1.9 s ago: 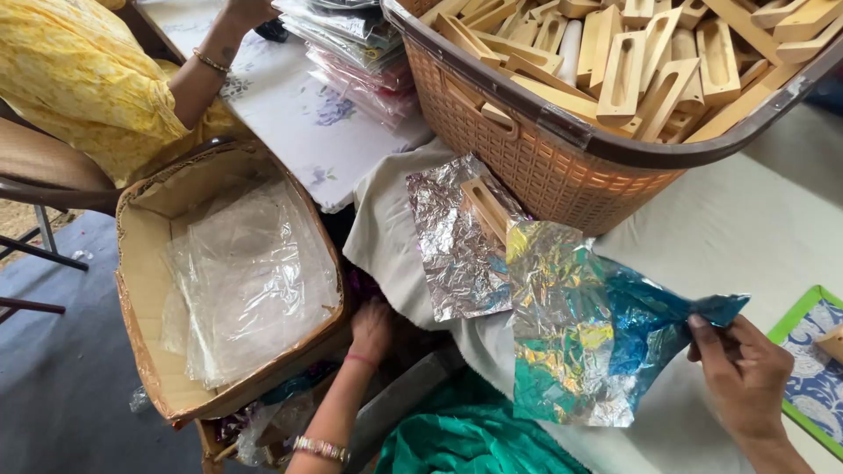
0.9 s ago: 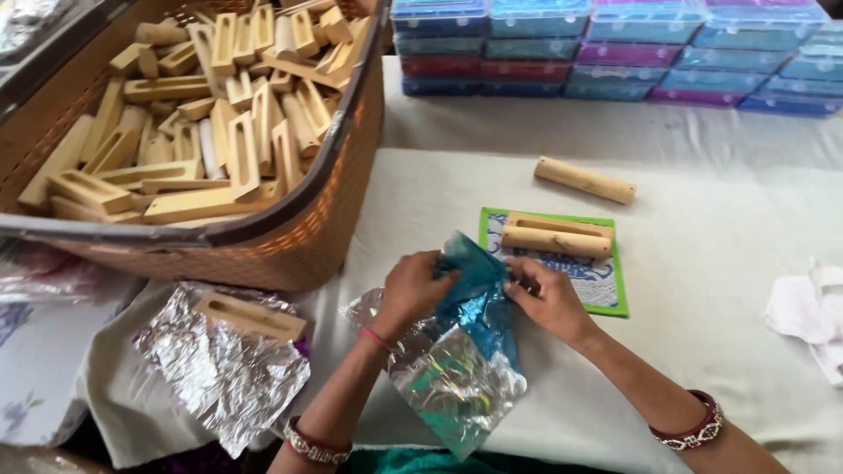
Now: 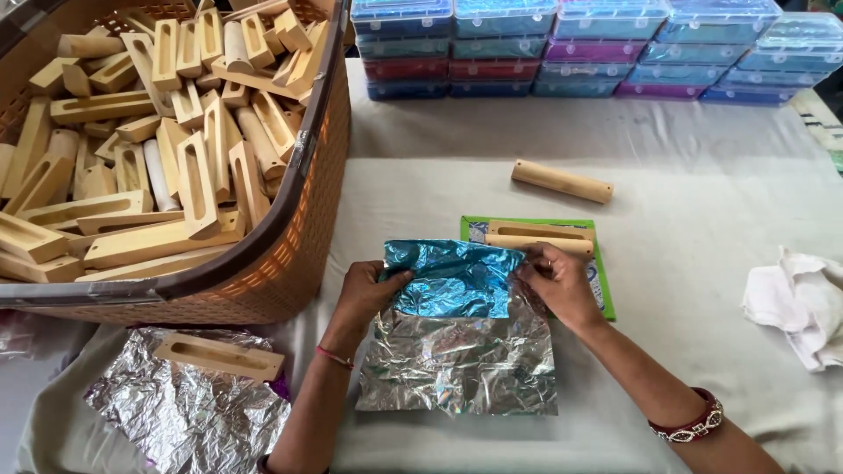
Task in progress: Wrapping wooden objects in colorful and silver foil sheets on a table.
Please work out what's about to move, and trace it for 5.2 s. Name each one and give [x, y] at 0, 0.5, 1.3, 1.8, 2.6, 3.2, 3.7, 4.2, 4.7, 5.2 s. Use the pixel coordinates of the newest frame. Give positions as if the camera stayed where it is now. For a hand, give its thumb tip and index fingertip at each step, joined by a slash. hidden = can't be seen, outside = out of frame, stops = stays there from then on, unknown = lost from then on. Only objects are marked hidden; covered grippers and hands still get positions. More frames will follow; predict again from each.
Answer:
blue and silver foil sheet: [457, 327] [454, 334] [453, 322] [461, 329] [463, 302] [457, 309] [456, 297] [456, 284] stops
left hand: [409, 272]/[409, 281] [415, 275]/[417, 280] [413, 273]/[409, 281] [470, 353]/[465, 340] [465, 357]/[455, 341] [465, 357]/[459, 328] [459, 352]/[467, 327] [477, 339]/[461, 283] [473, 331]/[454, 285] [472, 328]/[455, 286]
right hand: [519, 269]/[518, 255] [536, 258]/[523, 238] [470, 333]/[467, 298] [483, 317]/[475, 299] [494, 288]/[493, 277] [469, 294]/[471, 286] [469, 272]/[477, 271] [472, 262]/[477, 262] [468, 283]/[469, 271] [479, 257]/[478, 250]

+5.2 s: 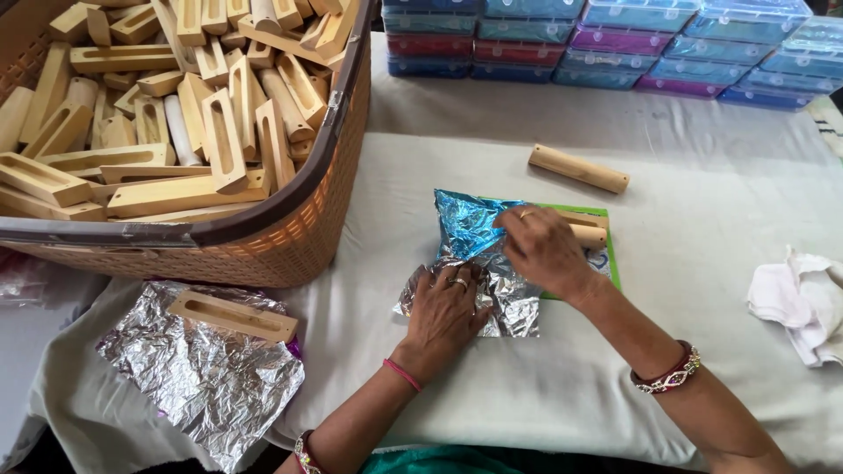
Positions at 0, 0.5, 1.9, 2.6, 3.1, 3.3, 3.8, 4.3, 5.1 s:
blue and silver foil sheet: [477, 263] [478, 256] [481, 300] [479, 302] [470, 301] [478, 301] [483, 297] [488, 304] [504, 284]
left hand: [489, 309]/[474, 267] [479, 297]/[464, 253] [477, 328]/[486, 290] [472, 339]/[477, 291] [407, 239]/[401, 244] [453, 266]/[418, 219] [439, 259]/[421, 235] [422, 252]/[424, 251] [477, 271]/[486, 236]
right hand: [502, 239]/[502, 231] [532, 173]/[524, 174] [505, 302]/[488, 293] [473, 316]/[456, 272] [468, 314]/[456, 271] [466, 314]/[453, 270] [527, 249]/[532, 225] [538, 247]/[538, 242] [541, 247]/[539, 234]

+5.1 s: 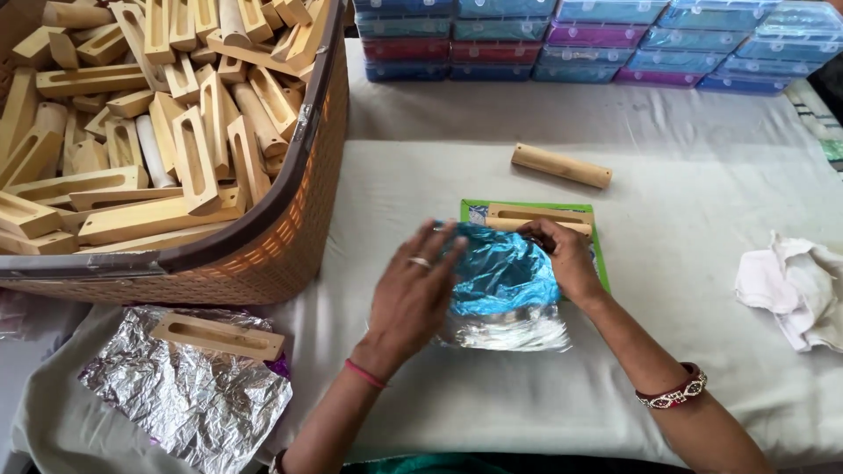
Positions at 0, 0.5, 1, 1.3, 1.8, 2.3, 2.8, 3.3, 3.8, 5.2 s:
blue and silver foil sheet: [487, 284] [485, 297] [487, 295] [481, 294] [476, 296] [453, 311] [446, 319] [453, 303] [454, 295] [497, 305]
left hand: [455, 276]/[461, 240] [433, 242]/[402, 212] [442, 285]/[430, 228] [421, 273]/[425, 227] [405, 261]/[424, 246] [398, 263]/[416, 260] [395, 252]/[410, 257] [404, 262]/[411, 233] [392, 263]/[405, 217] [506, 377]/[500, 303]
right hand: [521, 245]/[519, 232] [522, 255]/[520, 229] [524, 252]/[522, 229] [523, 254]/[521, 229] [526, 245]/[522, 221] [491, 295]/[483, 278] [487, 319]/[480, 306] [525, 251]/[527, 235] [530, 260]/[523, 221] [528, 249]/[525, 242]

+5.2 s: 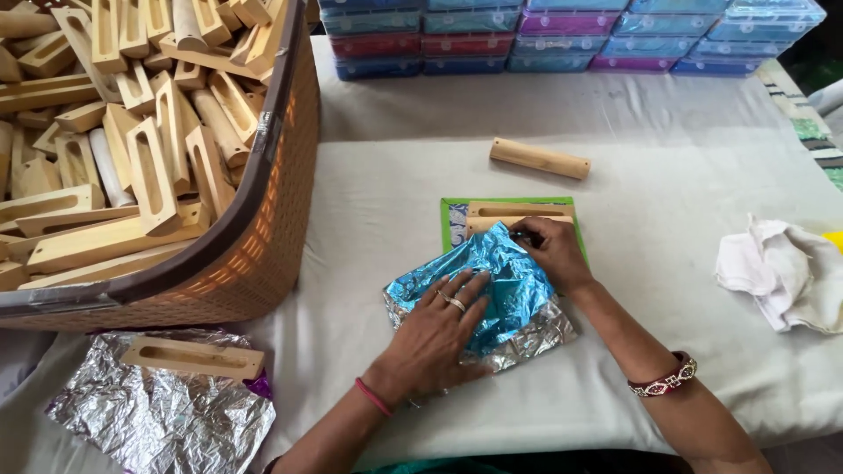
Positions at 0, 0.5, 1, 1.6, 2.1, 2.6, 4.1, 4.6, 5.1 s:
blue and silver foil sheet: [482, 300] [472, 288] [480, 308] [476, 290] [470, 290] [459, 287] [471, 289] stops
left hand: [492, 372]/[484, 298] [454, 315]/[444, 318] [450, 317]/[437, 319] [442, 293]/[428, 252] [427, 290]/[420, 252] [418, 291]/[403, 248] [475, 325]/[464, 263] [461, 307]/[431, 241] [462, 308]/[433, 241]
right hand: [511, 242]/[508, 235] [513, 243]/[508, 232] [523, 245]/[511, 235] [527, 247]/[512, 242] [518, 244]/[504, 230] [482, 310]/[476, 252] [529, 269]/[526, 230] [496, 311]/[500, 250] [539, 235]/[545, 193]

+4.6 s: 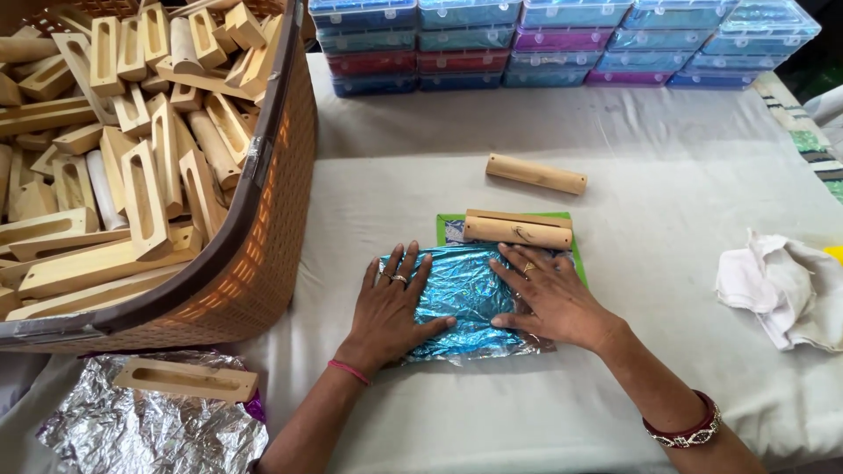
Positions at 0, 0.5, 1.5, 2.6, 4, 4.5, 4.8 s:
pair of wooden holders (round and slotted): [518, 229] [521, 229] [630, 237] stops
left hand: [455, 323]/[425, 255] [457, 324]/[427, 256] [456, 320]/[424, 254] [457, 316]/[419, 249] [376, 257]/[364, 234] [390, 263]/[383, 267] [377, 252]/[370, 258]
right hand: [492, 326]/[495, 263] [534, 248]/[539, 206] [505, 243]/[513, 224] [495, 268]/[495, 222] [477, 334]/[468, 262] stops

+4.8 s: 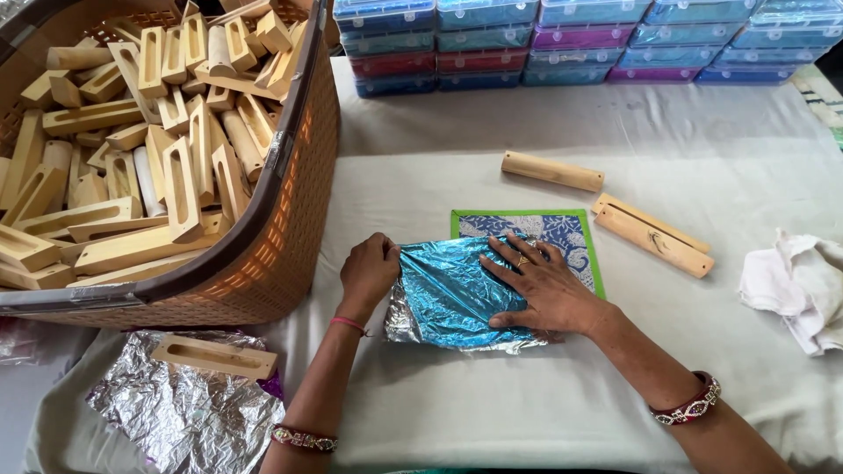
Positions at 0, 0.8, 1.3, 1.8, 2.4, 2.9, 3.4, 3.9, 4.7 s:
blue and silver foil sheet: [464, 292] [477, 292] [478, 292] [505, 301] [494, 282] [489, 272] stops
left hand: [397, 248]/[390, 254] [465, 284]/[459, 243] [467, 284]/[458, 243] [477, 266]/[457, 229] [477, 237]/[463, 243] [450, 237]/[442, 200] [491, 259]/[487, 223] stops
right hand: [492, 330]/[484, 262] [535, 245]/[540, 218] [519, 244]/[523, 234] [537, 230]/[540, 226] [565, 228]/[574, 202] [481, 321]/[476, 277] [507, 276]/[495, 259] [521, 298]/[518, 246] [650, 258]/[663, 216]

